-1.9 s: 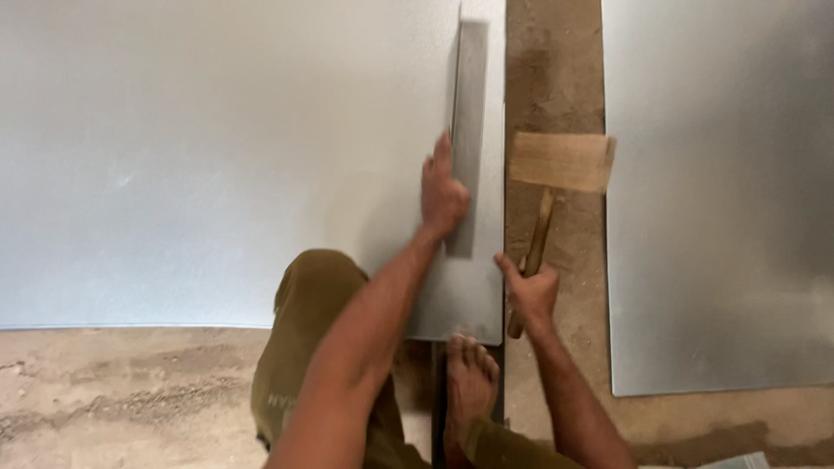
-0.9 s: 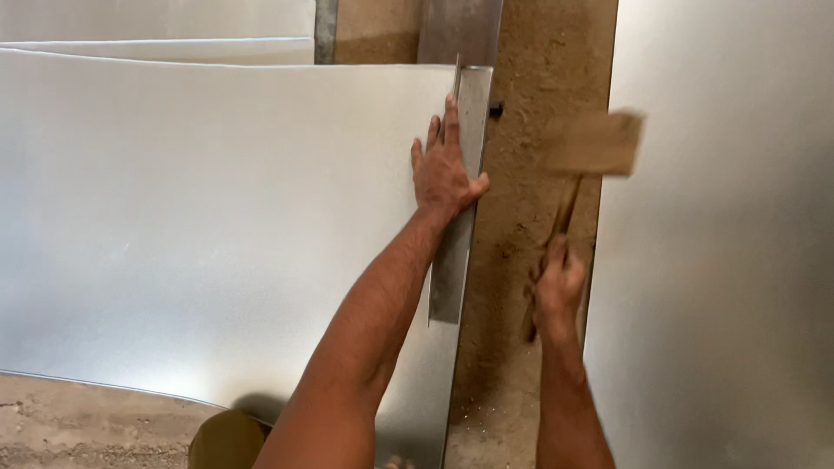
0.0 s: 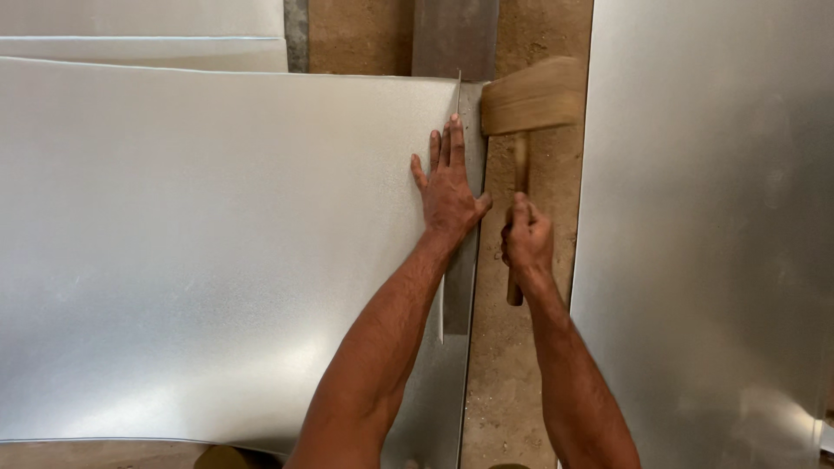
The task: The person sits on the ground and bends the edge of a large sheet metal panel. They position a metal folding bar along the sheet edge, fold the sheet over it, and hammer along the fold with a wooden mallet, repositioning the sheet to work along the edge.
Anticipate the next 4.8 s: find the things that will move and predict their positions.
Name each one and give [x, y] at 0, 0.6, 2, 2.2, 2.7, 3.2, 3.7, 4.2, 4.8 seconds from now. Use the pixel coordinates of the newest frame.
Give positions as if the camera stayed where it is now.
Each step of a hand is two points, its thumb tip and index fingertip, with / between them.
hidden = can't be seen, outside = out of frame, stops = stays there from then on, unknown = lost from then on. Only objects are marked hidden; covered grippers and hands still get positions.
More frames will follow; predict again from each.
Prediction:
wooden mallet: [525, 120] [529, 185] [612, 365] [545, 295] [544, 224] [526, 174] [609, 157] [660, 156] [525, 417]
metal angle folding bar: [465, 208] [468, 206] [465, 204] [465, 206] [465, 208] [466, 207] [465, 209] [464, 216] [450, 325]
left hand: [489, 196]/[454, 121] [474, 170]/[456, 127] [478, 169]/[453, 130] [477, 168]/[448, 130] [474, 169]/[451, 130] [474, 171]/[456, 129] [470, 183]/[452, 127] [476, 170]/[452, 125] [447, 319]/[440, 270]
right hand: [531, 202]/[517, 226] [518, 264]/[507, 290] [522, 388]/[508, 386] [513, 356]/[499, 355] [520, 295]/[509, 318] [527, 248]/[524, 267] [533, 203]/[523, 238] [596, 223]/[561, 252] [545, 412]/[525, 426]

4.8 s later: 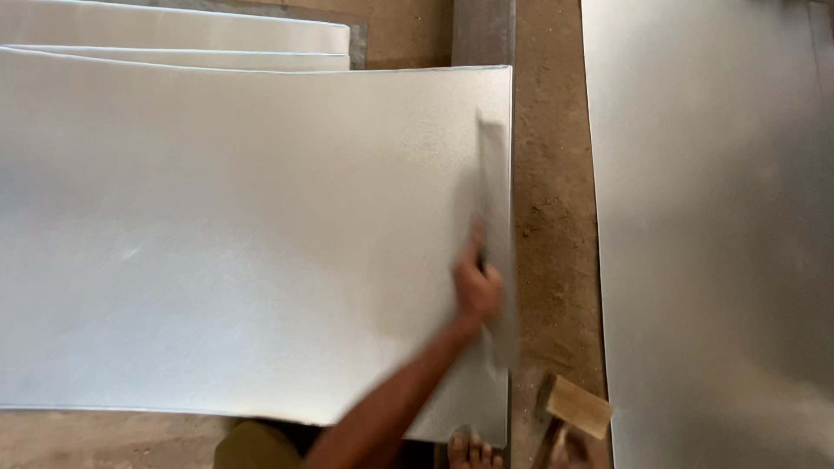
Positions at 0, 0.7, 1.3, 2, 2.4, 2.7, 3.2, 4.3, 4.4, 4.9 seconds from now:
wooden mallet: [568, 417] hidden hidden hidden [584, 404] stops
metal angle folding bar: [495, 241] hidden hidden outside outside outside outside [494, 318] [489, 282] [510, 324]
large sheet metal panel: [248, 241] [302, 213] [430, 194] [393, 158] [370, 181] [364, 196] [403, 187] [370, 282] stops
left hand: [486, 270]/[477, 219] [325, 372]/[330, 366] [434, 333]/[434, 338] [219, 345]/[174, 344] [220, 354]/[179, 351] [210, 371]/[175, 364] [223, 362]/[184, 352] [509, 322]/[493, 273] [486, 289]/[458, 238] [491, 303]/[487, 266]
right hand: [591, 374]/[571, 397] [459, 271]/[471, 282] [602, 259]/[614, 267] [552, 262]/[572, 251] [504, 320]/[501, 308] [493, 341]/[507, 313] [513, 352]/[527, 326] [580, 430]/[602, 431] [561, 449]/[592, 452] [539, 454]/[546, 457]

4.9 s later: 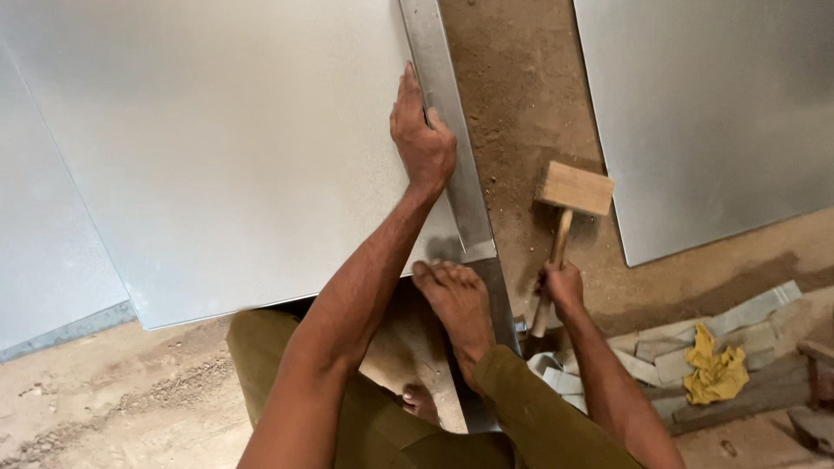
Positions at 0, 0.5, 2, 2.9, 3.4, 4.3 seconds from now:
wooden mallet: [572, 201] [597, 250] outside outside [584, 48] [635, 123]
left hand: [433, 114]/[407, 64] [480, 156]/[443, 90] [461, 78]/outside [484, 142]/[406, 68] [480, 145]/[413, 73] [438, 106]/[412, 71]
right hand: [537, 261]/[547, 262] [547, 336]/[553, 332] [511, 78]/[502, 115] [545, 100]/[531, 131] [554, 167]/[539, 200] [561, 215]/[549, 247]

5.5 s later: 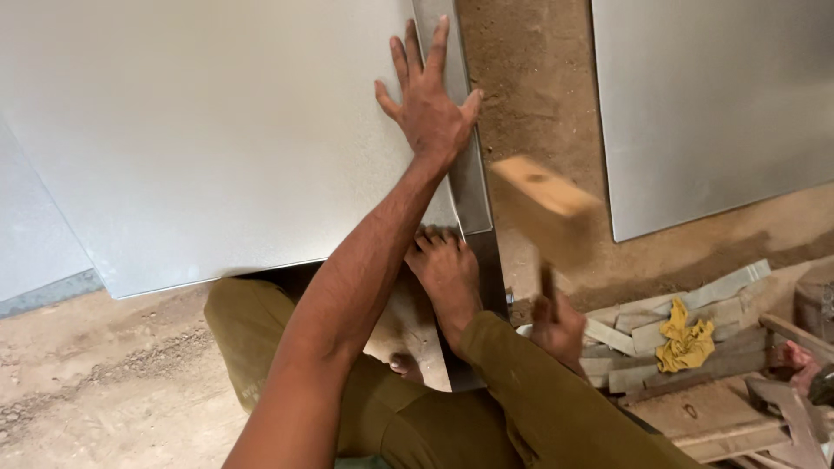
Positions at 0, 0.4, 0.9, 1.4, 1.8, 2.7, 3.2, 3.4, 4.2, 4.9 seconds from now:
wooden mallet: [547, 228] [599, 213] [567, 107] [541, 17] outside [525, 38] outside outside outside outside
metal angle folding bar: [453, 104] [455, 106] [452, 95] [450, 80] [453, 81] outside outside outside outside outside
left hand: [479, 94]/[439, 22] [443, 65]/[413, 24] [440, 70]/[417, 31] [480, 86]/[415, 32] [486, 107]/[413, 28] outside outside outside outside outside
right hand: [430, 263]/[417, 245] [484, 245]/[487, 246] [535, 195]/[533, 215] [520, 126]/[525, 154] [572, 47]/[550, 100] [476, 150]/[501, 170] outside outside outside outside

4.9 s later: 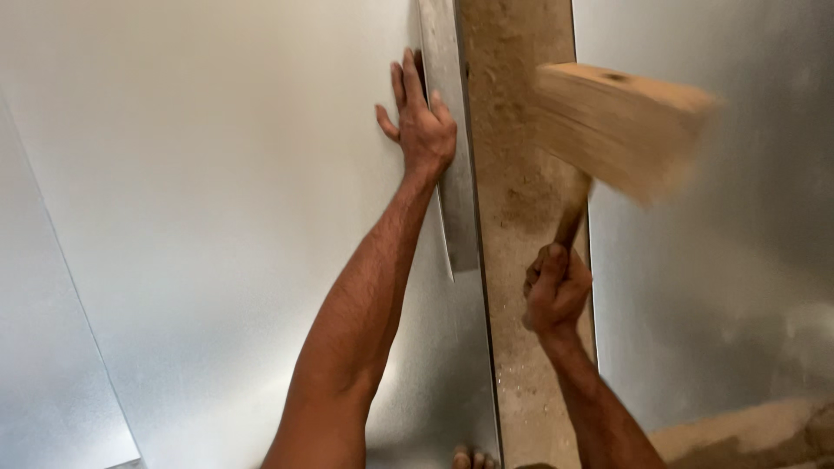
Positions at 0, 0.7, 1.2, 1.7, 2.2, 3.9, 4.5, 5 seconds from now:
wooden mallet: [606, 150] [573, 206] [585, 87] [624, 107] [677, 165] [713, 408] [517, 206] [523, 142]
metal angle folding bar: [448, 130] [446, 133] [444, 138] [445, 141] [446, 143] hidden [459, 150] [455, 134]
left hand: [437, 94]/[408, 50] [454, 71]/[406, 31] [470, 172]/[414, 96] [479, 168]/[417, 101] [480, 83]/[409, 26] unknown
right hand: [542, 244]/[529, 269] [549, 286]/[529, 308] [555, 184]/[533, 213] [550, 212]/[532, 239] [572, 260]/[551, 285] [579, 385]/[563, 385] [561, 319]/[539, 322] [554, 235]/[534, 266]

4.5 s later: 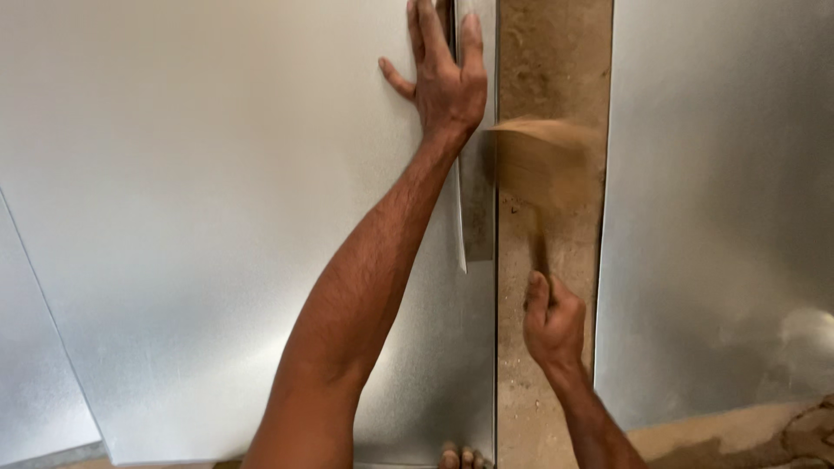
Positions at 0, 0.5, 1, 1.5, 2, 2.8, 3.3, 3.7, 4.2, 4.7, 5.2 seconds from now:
wooden mallet: [540, 182] [556, 108] [580, 31] outside outside [577, 314] [629, 259] [654, 198] [645, 229] [647, 235] [655, 200]
metal angle folding bar: [477, 115] [476, 95] [475, 93] [473, 94] [476, 97] [420, 113] [393, 136] [411, 30] outside outside outside
left hand: [472, 27]/outside [472, 29]/outside [468, 49]/outside [496, 66]/outside [481, 50]/outside [425, 155]/[384, 83] [375, 240]/[359, 189] [379, 133]/[368, 57] outside outside outside
right hand: [581, 310]/[552, 311] [582, 217]/[553, 250] [559, 149]/[544, 195] [581, 101]/[557, 143] [619, 54]/[577, 104] [554, 379]/[527, 400] [650, 353]/[658, 328] [731, 267]/[726, 249] [731, 296]/[725, 280] [732, 294]/[721, 276] [712, 283]/[710, 287]

